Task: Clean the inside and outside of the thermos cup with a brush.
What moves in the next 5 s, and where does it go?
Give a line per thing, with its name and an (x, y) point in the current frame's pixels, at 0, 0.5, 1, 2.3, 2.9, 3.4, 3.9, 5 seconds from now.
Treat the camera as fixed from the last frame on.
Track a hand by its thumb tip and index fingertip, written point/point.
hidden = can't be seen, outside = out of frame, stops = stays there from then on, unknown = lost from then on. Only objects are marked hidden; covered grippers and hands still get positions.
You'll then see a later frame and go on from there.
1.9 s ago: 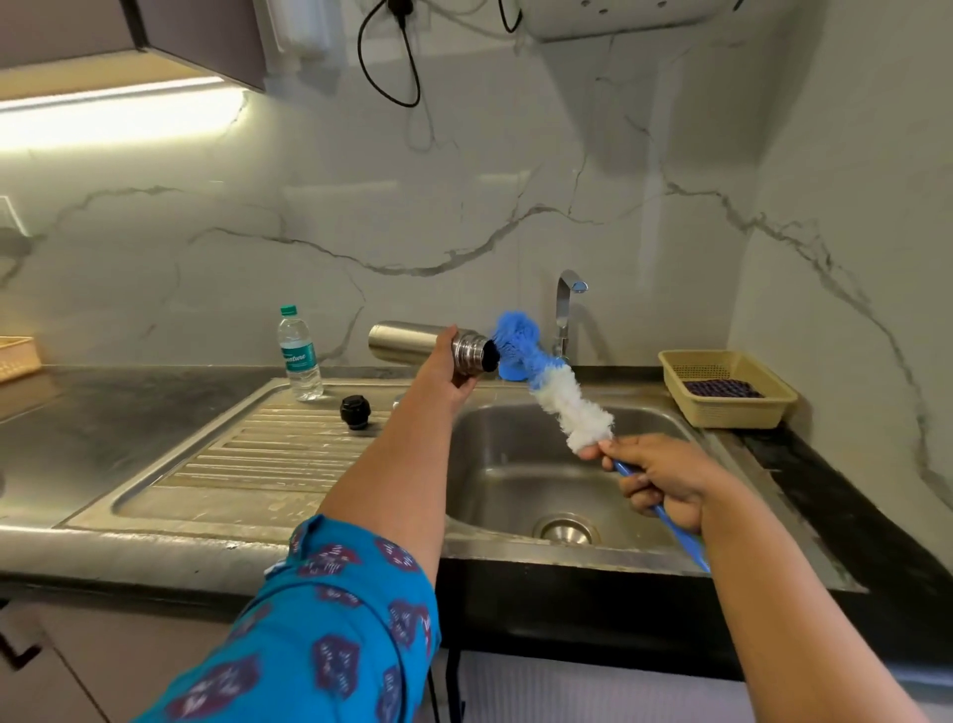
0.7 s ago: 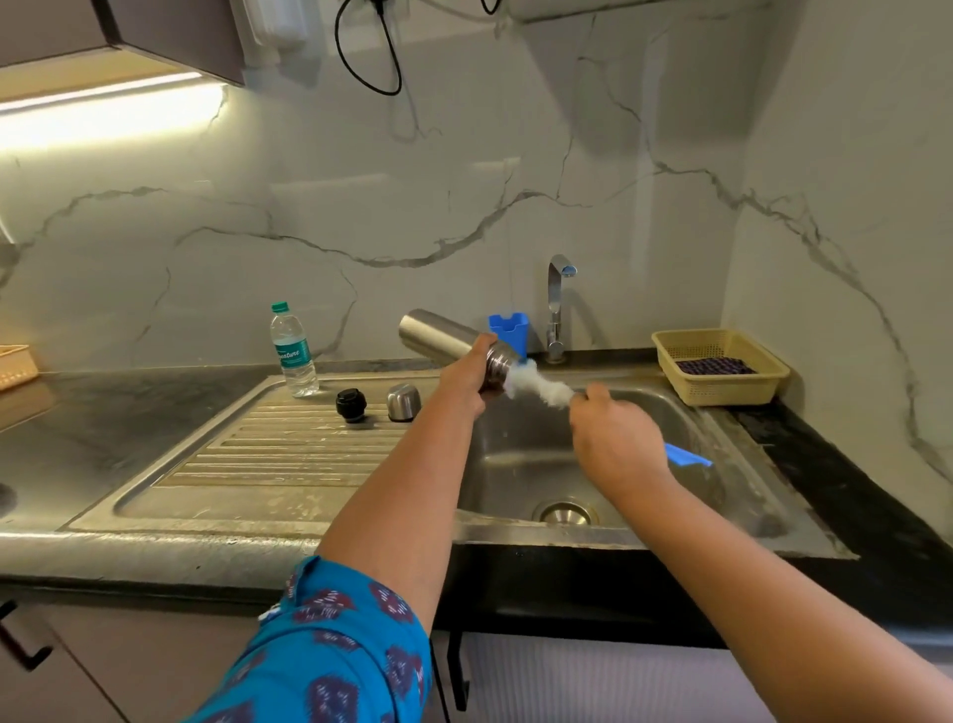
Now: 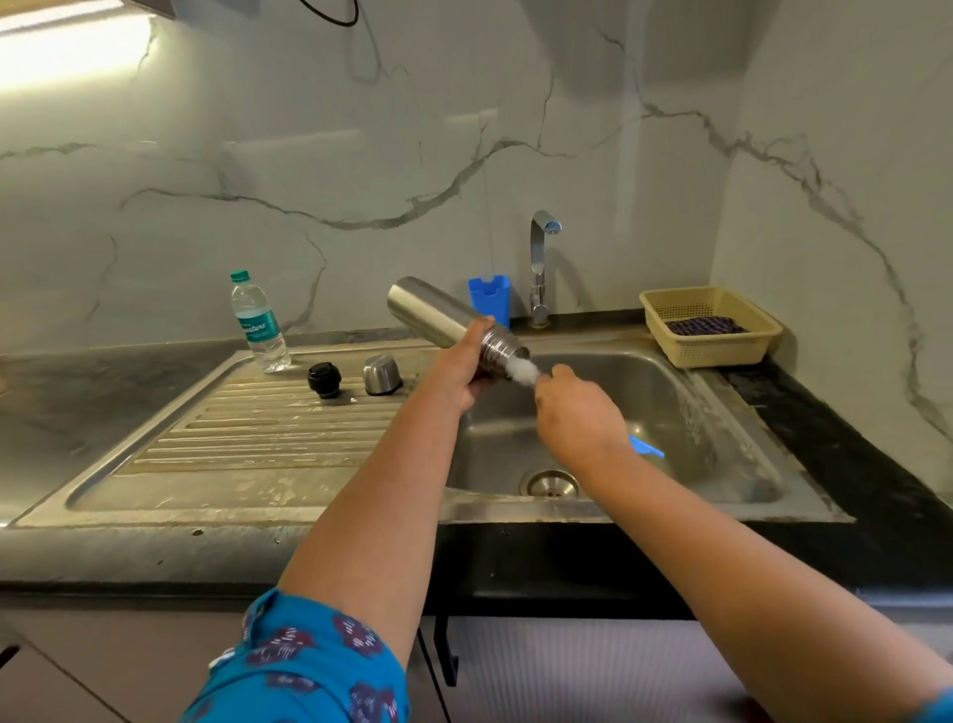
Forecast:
stainless steel thermos: (454, 325) (464, 332) (452, 323) (443, 313) (460, 304) (458, 293) (468, 301) (429, 314)
blue and white bottle brush: (524, 373) (534, 388) (494, 384) (506, 377) (513, 377) (518, 368) (509, 377) (487, 368)
left hand: (499, 324)/(491, 343) (496, 340)/(487, 351) (477, 334)/(480, 345) (471, 323)/(470, 334) (481, 334)/(475, 328) (474, 317)/(481, 323) (472, 317)/(480, 321) (450, 313)/(455, 325)
right hand: (551, 393)/(546, 395) (554, 413)/(547, 426) (511, 401)/(509, 410) (520, 386)/(516, 405) (529, 382)/(529, 405) (531, 371)/(520, 397) (517, 385)/(504, 394) (506, 370)/(500, 402)

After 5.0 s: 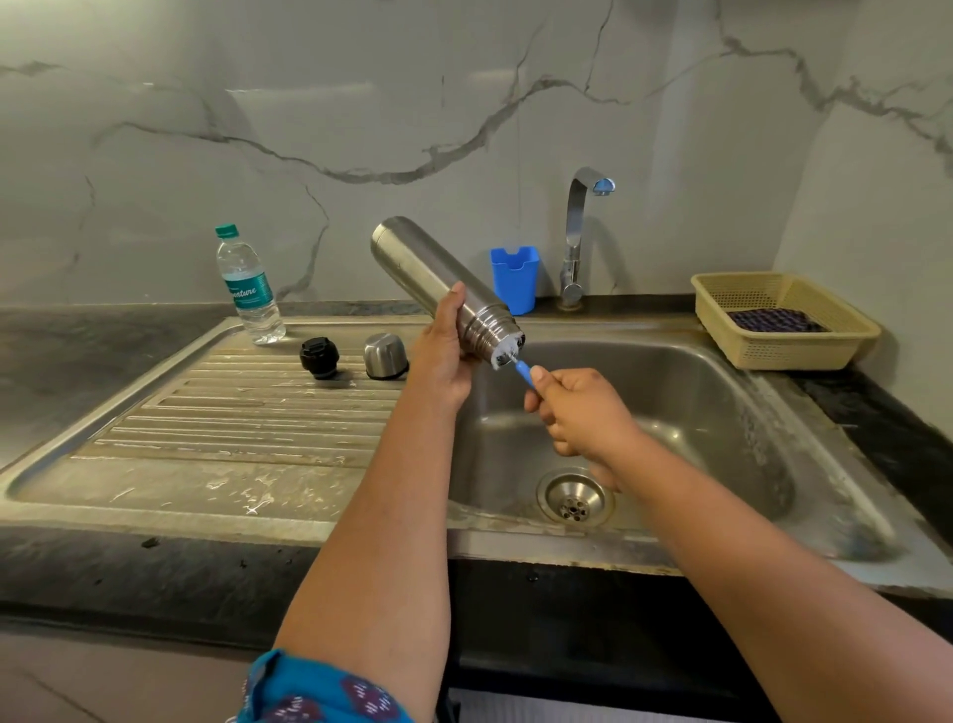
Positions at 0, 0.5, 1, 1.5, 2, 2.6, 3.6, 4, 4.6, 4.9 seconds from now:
stainless steel thermos: (445, 288) (472, 290) (475, 282) (487, 308) (475, 299) (467, 299) (470, 299) (471, 295) (478, 298) (451, 300)
blue and white bottle brush: (515, 361) (535, 358) (535, 363) (536, 381) (538, 372) (536, 365) (531, 367) (536, 362) (538, 375) (521, 371)
left hand: (471, 288)/(476, 302) (492, 292)/(498, 308) (492, 287)/(507, 301) (511, 311)/(513, 330) (485, 303)/(477, 313) (478, 299)/(460, 312) (481, 304)/(475, 312) (489, 299)/(476, 311) (487, 304)/(492, 317) (468, 299)/(462, 316)
right hand: (538, 365)/(529, 404) (545, 356)/(537, 385) (546, 362)/(536, 392) (543, 378)/(530, 404) (550, 383)/(547, 404) (552, 376)/(547, 400) (547, 371)/(539, 394) (554, 370)/(545, 396) (547, 377)/(543, 401) (541, 377)/(540, 399)

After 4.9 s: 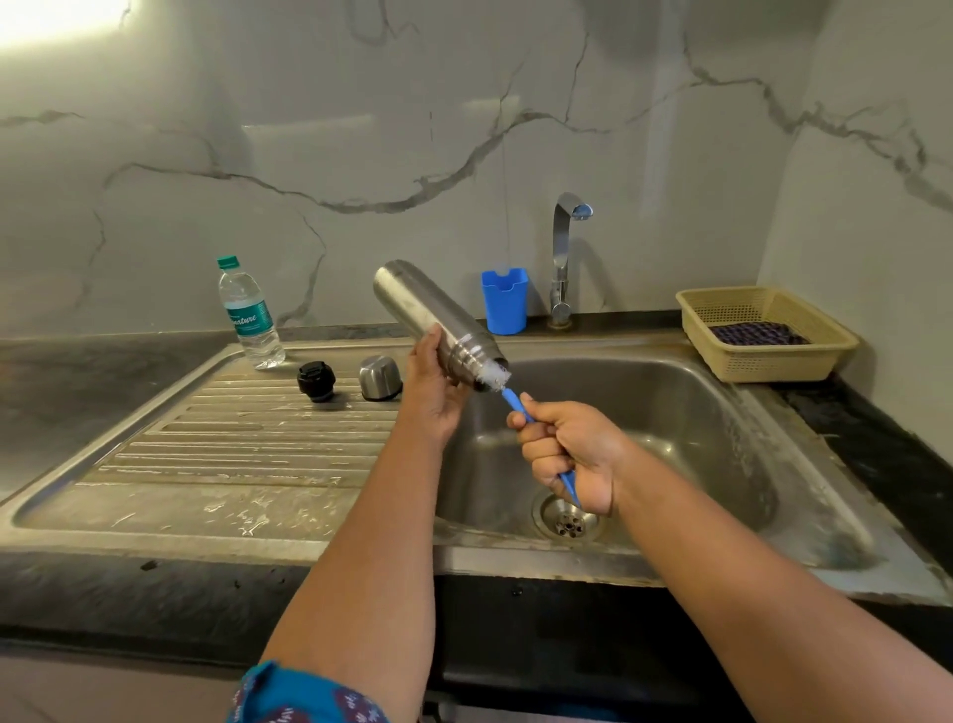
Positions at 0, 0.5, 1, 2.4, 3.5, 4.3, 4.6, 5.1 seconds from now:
stainless steel thermos: (439, 322) (465, 310) (458, 318) (446, 337) (456, 332) (465, 350) (496, 312) (495, 298)
blue and white bottle brush: (503, 389) (511, 392) (517, 399) (531, 392) (532, 401) (565, 416) (603, 423) (653, 482)
left hand: (454, 322)/(452, 337) (464, 321)/(482, 333) (478, 323)/(489, 333) (464, 332)/(463, 341) (471, 332)/(463, 343) (490, 335)/(486, 364) (540, 297)/(520, 326) (547, 289)/(515, 321)
right hand: (524, 395)/(522, 416) (522, 389)/(513, 419) (527, 398)/(528, 424) (535, 398)/(531, 423) (537, 400)/(534, 425) (595, 440)/(592, 467) (639, 463)/(626, 490) (710, 548)/(702, 570)

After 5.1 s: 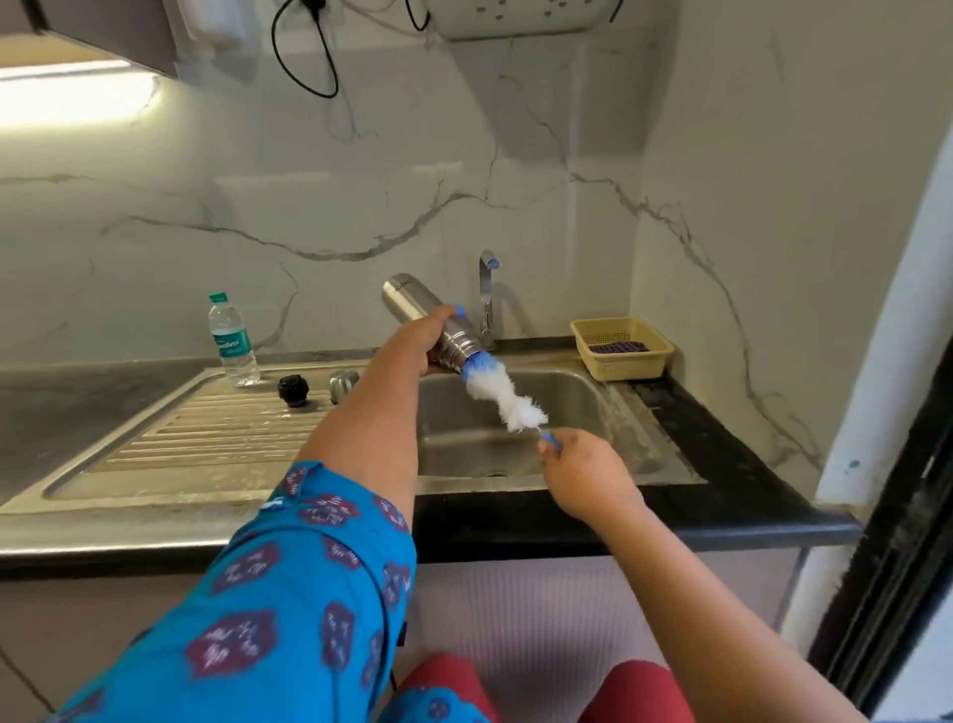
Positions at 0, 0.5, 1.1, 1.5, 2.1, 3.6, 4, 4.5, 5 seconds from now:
stainless steel thermos: (432, 318) (435, 291) (443, 266) (422, 264) (389, 312) (380, 364) (381, 362) (385, 352) (375, 348)
blue and white bottle brush: (518, 411) (546, 380) (546, 374) (546, 381) (552, 401) (490, 352) (482, 377) (483, 376) (476, 391)
left hand: (464, 311)/(446, 334) (469, 277)/(454, 303) (473, 254)/(455, 279) (450, 249)/(435, 277) (415, 308)/(396, 330) (405, 350)/(402, 371) (410, 343)/(397, 371) (413, 346)/(391, 363) (410, 348)/(383, 358)
right hand: (547, 443)/(545, 458) (592, 425)/(591, 414) (585, 409)/(577, 425) (578, 418)/(555, 434) (582, 428)/(581, 419) (518, 382)/(508, 369) (517, 411)/(503, 394) (516, 408)/(504, 393) (507, 415)/(496, 403)

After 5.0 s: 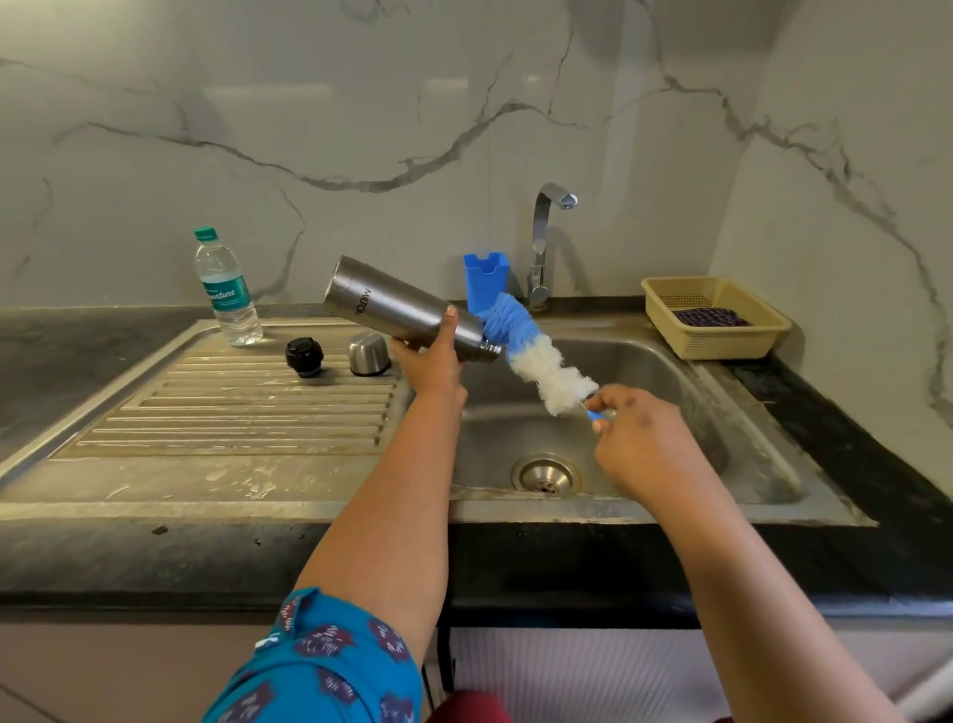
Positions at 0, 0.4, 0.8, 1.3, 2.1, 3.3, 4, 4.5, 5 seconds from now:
stainless steel thermos: (411, 310) (425, 302) (434, 299) (451, 303) (406, 330) (449, 307) (435, 329) stops
blue and white bottle brush: (560, 383) (564, 369) (573, 361) (580, 383) (572, 392) (575, 399) (567, 332) (509, 252) (540, 240)
left hand: (458, 312)/(419, 322) (473, 313)/(435, 316) (476, 316)/(444, 315) (497, 330)/(460, 315) (450, 312)/(418, 331) (495, 321)/(440, 319) (471, 335)/(424, 337) (466, 330)/(419, 326) (463, 325)/(420, 324)
right hand: (606, 421)/(586, 400) (612, 403)/(583, 382) (622, 400)/(600, 373) (625, 413)/(603, 388) (618, 421)/(600, 413) (617, 428)/(600, 418) (605, 371)/(591, 351) (531, 258)/(537, 249) (571, 256)/(570, 254)

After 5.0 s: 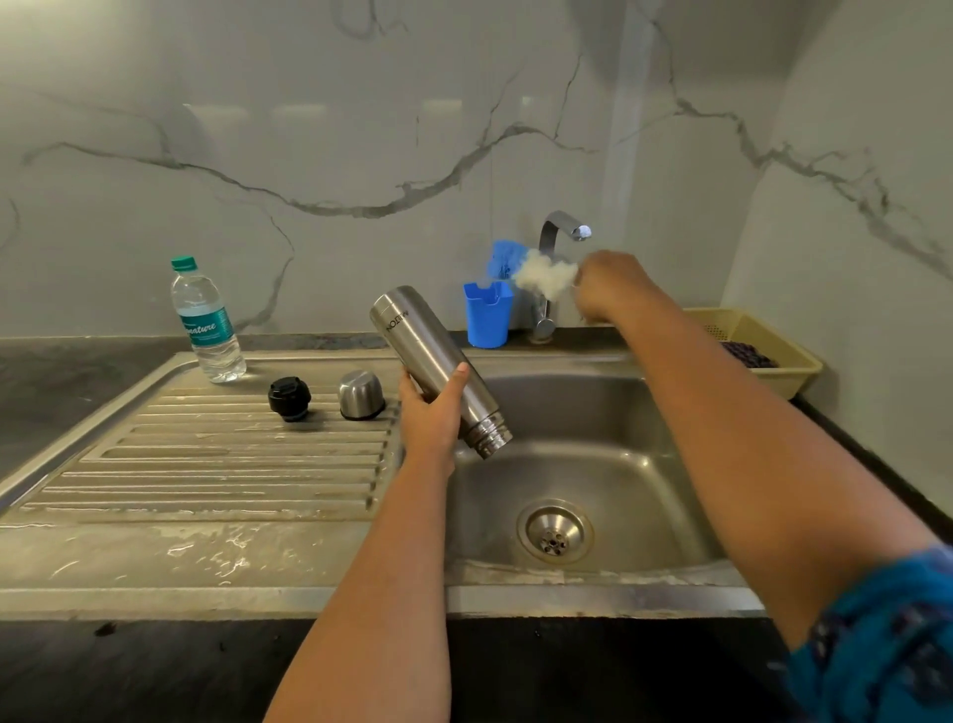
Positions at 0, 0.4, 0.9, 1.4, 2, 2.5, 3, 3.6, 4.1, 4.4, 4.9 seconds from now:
stainless steel thermos: (439, 370) (461, 379) (478, 379) (503, 386) (515, 384) (501, 384) (518, 392) (519, 405) (516, 399) (516, 386) (499, 401)
blue and white bottle brush: (551, 276) (544, 385) (566, 410) (585, 401) (593, 382) (580, 395) (582, 376) (558, 387) (555, 385) (574, 380) (541, 383)
left hand: (466, 369)/(418, 365) (465, 372)/(451, 365) (479, 381)/(468, 368) (506, 389)/(492, 371) (516, 390)/(509, 375) (499, 383)/(485, 373) (521, 396)/(517, 393) (522, 392)/(512, 386) (514, 387)/(503, 372) (504, 382)/(519, 378) (485, 389)/(490, 391)
right hand: (586, 294)/(584, 291) (592, 438)/(567, 407) (606, 461)/(584, 429) (626, 472)/(606, 431) (626, 446)/(609, 404) (622, 466)/(597, 422) (614, 440)/(600, 399) (601, 442)/(592, 434) (594, 451)/(584, 444) (606, 436)/(597, 433) (575, 433)/(566, 427)

